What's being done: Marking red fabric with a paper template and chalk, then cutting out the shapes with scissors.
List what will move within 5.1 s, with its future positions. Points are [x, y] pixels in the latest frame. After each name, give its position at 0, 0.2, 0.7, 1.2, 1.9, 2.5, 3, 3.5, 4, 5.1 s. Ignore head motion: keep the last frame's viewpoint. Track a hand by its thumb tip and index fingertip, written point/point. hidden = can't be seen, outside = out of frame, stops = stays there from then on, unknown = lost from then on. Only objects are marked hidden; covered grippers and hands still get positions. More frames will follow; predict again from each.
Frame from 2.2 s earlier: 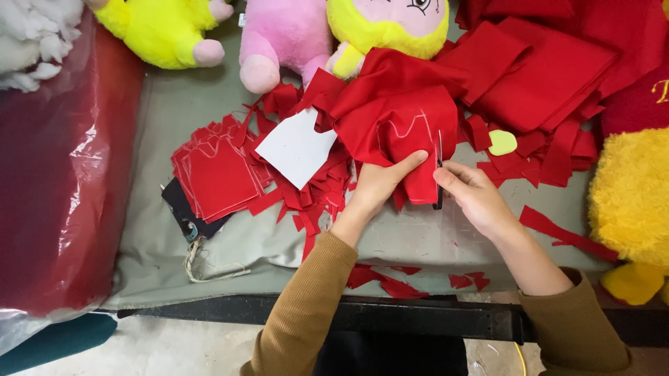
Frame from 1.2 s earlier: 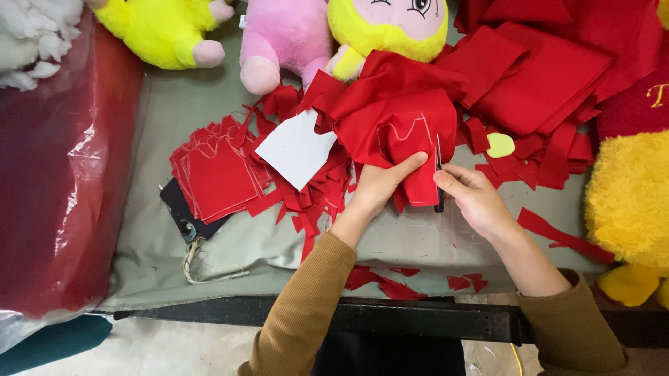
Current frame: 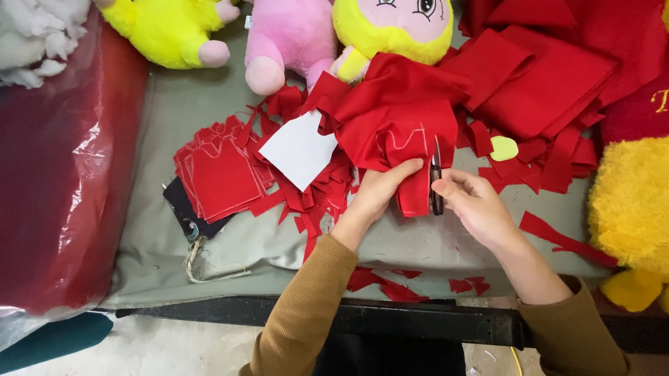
small black scissors: [436, 175] [437, 176] [437, 175] [438, 174] [439, 174] [441, 176] [450, 175] [456, 168] [445, 158] [443, 155]
left hand: [431, 162]/[414, 144] [438, 159]/[418, 146] [438, 161]/[418, 149] [440, 159]/[418, 147] [440, 162]/[418, 149] [442, 163]/[421, 152] [420, 154]/[396, 149] [429, 165]/[407, 157] [430, 161]/[409, 155] [395, 158]/[382, 160]
right hand: [434, 179]/[424, 183] [429, 178]/[424, 178] [435, 175]/[428, 176] [434, 174]/[427, 177] [438, 173]/[429, 180] [440, 174]/[435, 181] [455, 175]/[443, 183] [463, 170]/[452, 180] [445, 161]/[453, 175] [448, 153]/[452, 172]

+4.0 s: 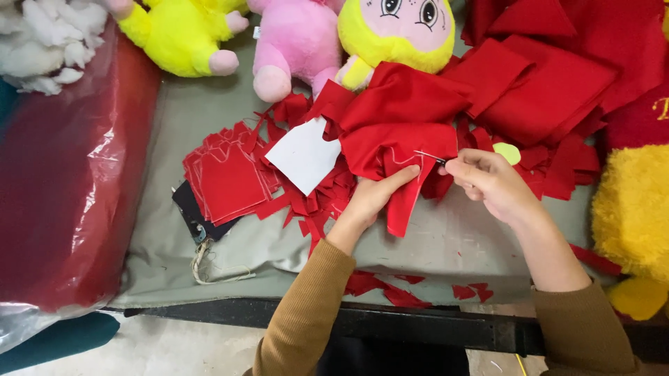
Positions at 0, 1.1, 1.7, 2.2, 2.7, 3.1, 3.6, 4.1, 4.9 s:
small black scissors: [447, 163] [445, 160] [442, 158] [442, 160] [446, 152] [444, 153] [458, 162] [435, 188] [500, 158]
left hand: [432, 165]/[412, 160] [398, 162]/[385, 165] [406, 168]/[403, 151] [414, 174]/[404, 151] [402, 162]/[394, 135] [384, 158]/[382, 148] [396, 170]/[404, 173] [389, 138]/[390, 137] [379, 142]/[378, 133]
right hand: [448, 166]/[456, 180] [450, 158]/[454, 177] [445, 155]/[472, 166] [443, 160]/[468, 166] [450, 151]/[467, 155] [448, 152]/[461, 167] [467, 147]/[468, 178] [442, 171]/[444, 202] [455, 152]/[488, 152]

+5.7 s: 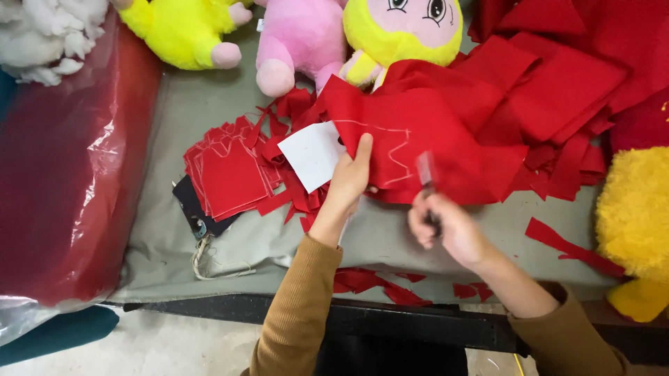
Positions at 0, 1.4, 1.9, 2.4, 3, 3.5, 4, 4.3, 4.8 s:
small black scissors: [430, 194] [400, 199] [411, 189] [417, 185] stops
left hand: [372, 132]/[376, 150] [365, 118]/[367, 127] [403, 166]/[391, 155] [408, 164]/[393, 158] [414, 159]/[389, 145] stops
right hand: [426, 197]/[420, 213] [404, 201]/[385, 211] [407, 197]/[397, 195] [419, 188]/[406, 188] [418, 191]/[407, 192] [419, 195]/[405, 194] [422, 191]/[409, 192] stops

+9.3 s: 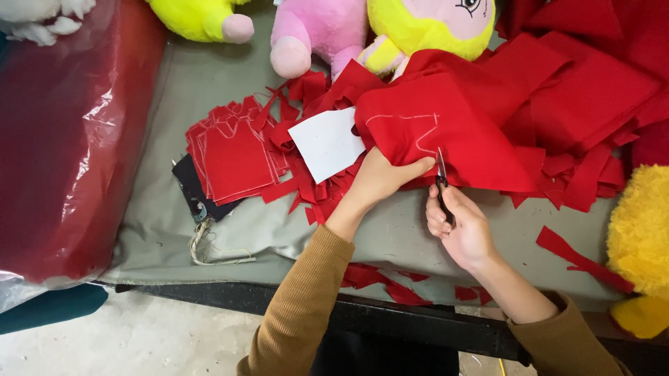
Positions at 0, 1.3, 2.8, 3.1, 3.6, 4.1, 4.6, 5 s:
small black scissors: [442, 185] [443, 184] [442, 183] [442, 182] [446, 178] [445, 173] stops
right hand: [448, 188]/[432, 191] [446, 188]/[434, 191] [445, 187]/[436, 194] [446, 187]/[437, 194] [450, 183]/[437, 189] [451, 175]/[442, 194] [449, 174]/[449, 191] [449, 174]/[450, 189]

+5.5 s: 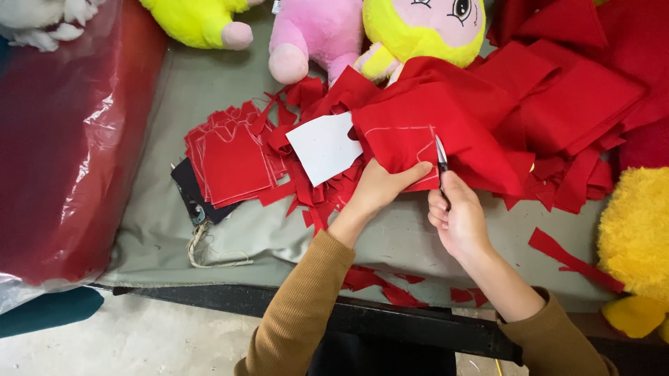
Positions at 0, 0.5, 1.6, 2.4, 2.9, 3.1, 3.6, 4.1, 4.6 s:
small black scissors: [443, 170] [444, 164] [441, 155] [440, 150] [436, 139] stops
left hand: [439, 165]/[408, 146] [440, 169]/[408, 150] [438, 167]/[413, 150] [445, 169]/[415, 150] [437, 168]/[409, 148] [437, 168]/[410, 149] [438, 170]/[408, 149] [447, 178]/[420, 155] [448, 181]/[419, 155]
right hand: [446, 175]/[447, 189] [448, 166]/[444, 181] [446, 155]/[444, 171] [445, 148]/[442, 167] [439, 134]/[444, 159] [442, 133]/[445, 158] [444, 135]/[444, 155] stops

